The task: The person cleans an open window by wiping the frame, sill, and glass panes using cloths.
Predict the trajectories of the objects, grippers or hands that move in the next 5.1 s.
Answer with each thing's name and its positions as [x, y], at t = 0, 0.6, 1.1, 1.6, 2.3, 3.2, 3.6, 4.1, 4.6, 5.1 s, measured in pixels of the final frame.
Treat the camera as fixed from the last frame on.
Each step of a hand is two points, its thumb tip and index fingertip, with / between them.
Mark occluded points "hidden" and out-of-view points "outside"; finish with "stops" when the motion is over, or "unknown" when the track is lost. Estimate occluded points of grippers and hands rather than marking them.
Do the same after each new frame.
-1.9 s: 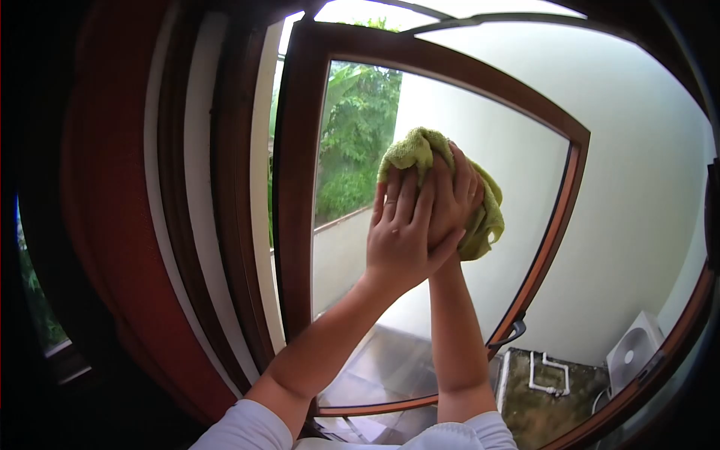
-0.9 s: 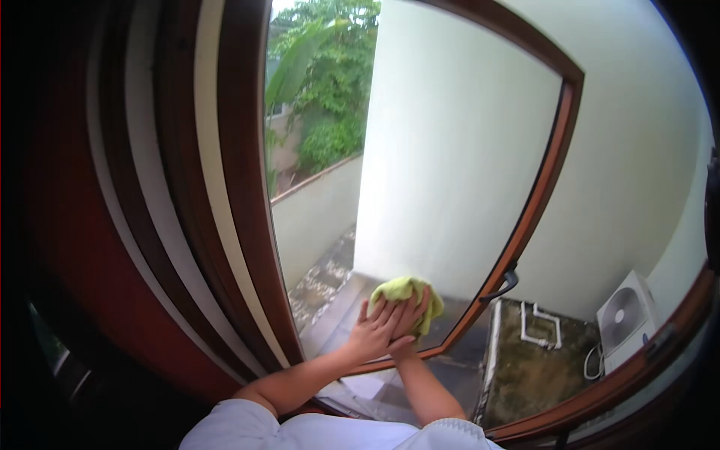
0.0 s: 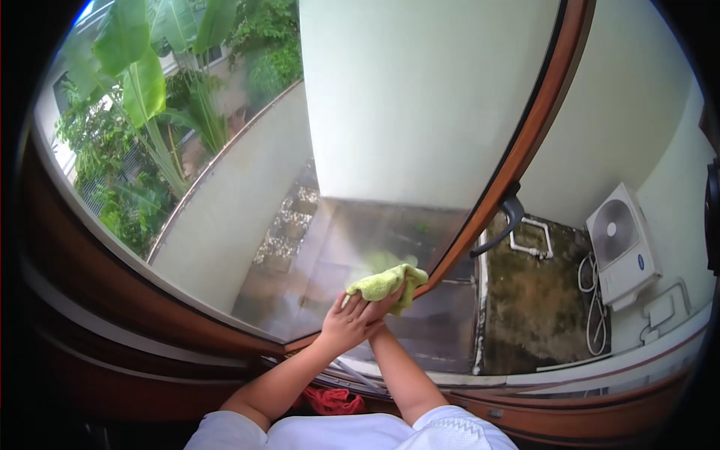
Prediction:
lime green cloth: [388, 283] [430, 259] [375, 337] [461, 287] [447, 323] [423, 430] outside outside outside outside
wood-framed casement window: [332, 146] [332, 146] [322, 161] [318, 146] [315, 144] [324, 358] [326, 435] outside outside [339, 415]
left hand: [380, 322]/[372, 296] [447, 294]/[446, 253] [422, 312]/[405, 305] [493, 240]/[483, 232] [489, 255]/[474, 257] [462, 415]/[469, 402] outside/[471, 443] outside outside/[473, 446] [382, 430]/[381, 405]
right hand: [351, 294]/[371, 278] [400, 273]/[420, 256] [389, 313]/[395, 308] [517, 255]/[492, 235] [500, 266]/[484, 246] [472, 406]/[478, 376] [464, 448]/[466, 423] outside/[462, 449] outside outside

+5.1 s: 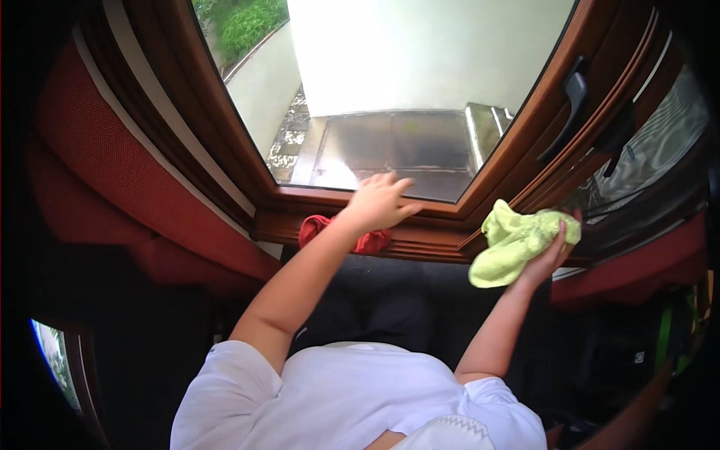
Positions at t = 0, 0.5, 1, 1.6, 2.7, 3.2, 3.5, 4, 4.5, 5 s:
lime green cloth: [518, 241] [504, 228] [492, 238] [530, 243] [470, 229] [535, 241] [443, 276] [488, 263] [320, 206] [199, 202]
red cloth: [338, 235] [339, 222] [366, 268] [426, 258] [318, 261] [311, 260] [331, 262] [315, 254] [307, 260] [196, 268]
wood-framed sliding insect screen: [652, 157] [652, 157] [655, 158] [599, 109] [404, 131] [405, 139] [411, 123] [426, 88] [520, 62] [337, 39]
wood-framed sliding insect screen: hidden hidden hidden [650, 133] [617, 154] [645, 176] [641, 188] stops
left hand: [418, 209]/[410, 182] [328, 224]/[329, 207] [350, 261]/[372, 242] [410, 241]/[435, 219] [304, 252]/[315, 208] [291, 252]/[308, 213] [317, 255]/[333, 219] [294, 247]/[306, 209] [298, 249]/[308, 210] [199, 274]/[196, 228]
right hand: [566, 224]/[573, 210] [536, 194]/[563, 197] [506, 195]/[533, 195] [538, 196]/[555, 195] [472, 181]/[502, 173] [553, 203]/[579, 207] [446, 248]/[462, 237] [505, 240]/[533, 235] [305, 164]/[342, 94] [166, 176]/[169, 100]

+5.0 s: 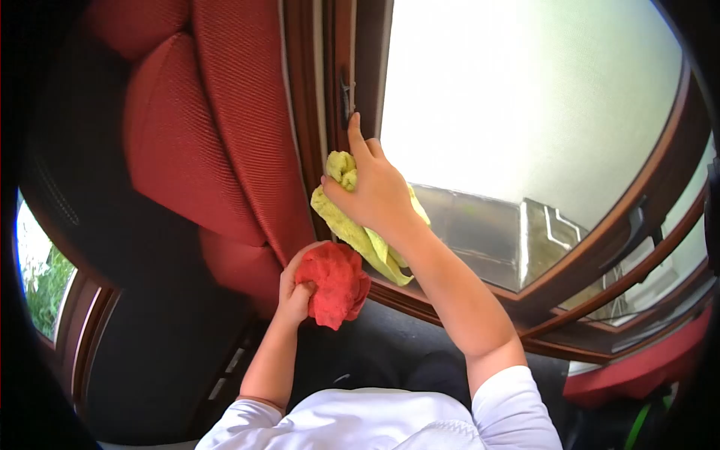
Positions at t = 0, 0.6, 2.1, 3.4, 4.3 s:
lime green cloth: [358, 223] [324, 160] [424, 312] [552, 314] [424, 268]
red cloth: [333, 282] [303, 260] [349, 301] [434, 337] outside
wood-framed sliding insect screen: [512, 141] [533, 177] stops
wood-framed sliding insect screen: [675, 281] [675, 281] [675, 281] [673, 229] [631, 103]
left hand: [312, 288]/[323, 244] [271, 271]/[252, 241] [336, 286]/[339, 270] [439, 320]/[443, 312] outside
right hand: [329, 184]/[361, 117] [322, 150]/[343, 124] [416, 319]/[415, 304] [563, 248]/[576, 259] [398, 207]/[411, 184]

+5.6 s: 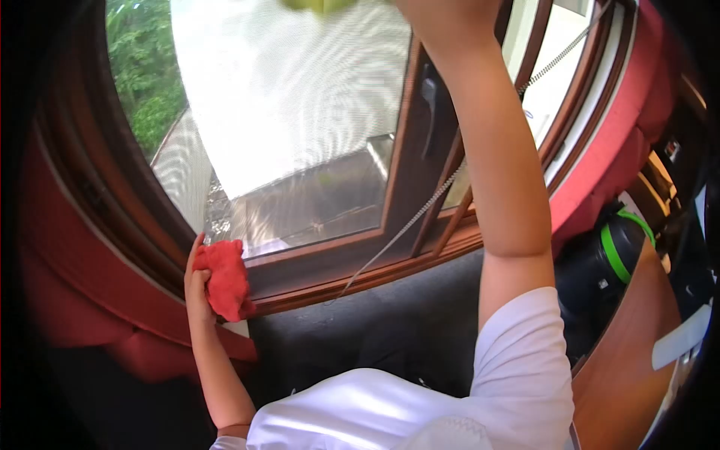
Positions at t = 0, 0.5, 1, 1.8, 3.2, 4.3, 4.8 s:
lime green cloth: [321, 6] [413, 262] [471, 220] [568, 234] [509, 204] [521, 199] [506, 196]
red cloth: [226, 278] [220, 274] [220, 274] [209, 274] [314, 295] [466, 236] [462, 241]
wood-framed sliding insect screen: [309, 129] [318, 134] [310, 136] [302, 144] [318, 116] stops
beaded blind cord: [450, 182] [513, 107] [510, 119] [541, 233] hidden hidden hidden
left hand: [206, 273]/[203, 234] [201, 270]/[197, 240] [199, 270]/[197, 242] [188, 272]/[181, 245] [301, 291]/[316, 276] [461, 245]/[465, 233] [457, 252]/[460, 238]
right hand: outside [425, 219]/[427, 218] [483, 170]/[502, 164] [610, 221]/[629, 242] [557, 209]/[552, 213] [494, 221]/[497, 210] [504, 214]/[499, 205]

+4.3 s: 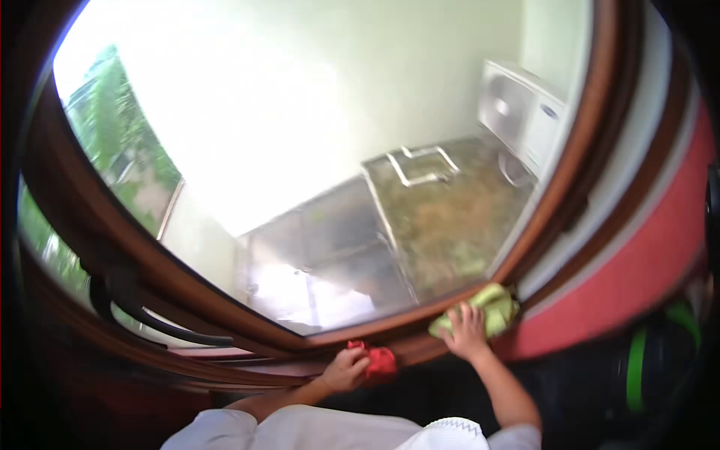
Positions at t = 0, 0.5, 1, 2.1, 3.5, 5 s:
lime green cloth: [484, 310] [436, 323] [469, 345] hidden [469, 389] [469, 389]
wood-framed casement window: [349, 146] [349, 146] [349, 146] [349, 146] [335, 121] [336, 140]
left hand: [366, 372]/[370, 360] [376, 369]/[380, 353] [373, 374]/[376, 360] [384, 355]/[378, 346] [374, 375]/[373, 359] [343, 336]/[357, 318]
right hand: [440, 331]/[450, 313] [451, 329]/[441, 316] [449, 367]/[459, 356] [463, 320]/[467, 298] [233, 245]/[197, 181] [361, 381]/[339, 324]

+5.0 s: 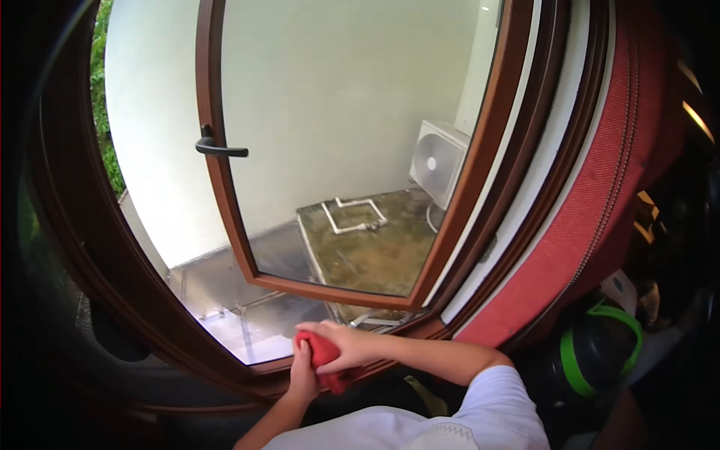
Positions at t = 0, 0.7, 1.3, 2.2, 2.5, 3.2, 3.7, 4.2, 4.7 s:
red cloth: [323, 357] [494, 244] [558, 50] [498, 251] [422, 141] outside outside outside outside
left hand: [302, 340]/[310, 329] [351, 355]/[336, 335] [380, 317]/[400, 320] [340, 311]/[355, 286] [329, 342]/[306, 325] [326, 342]/[307, 332] [319, 335]/[304, 327] [322, 330]/[307, 320] [325, 338]/[310, 326]
right hand: [324, 373]/[300, 328] [496, 240]/[506, 234] outside [511, 176]/[507, 169] [462, 84]/[483, 74] outside outside outside outside

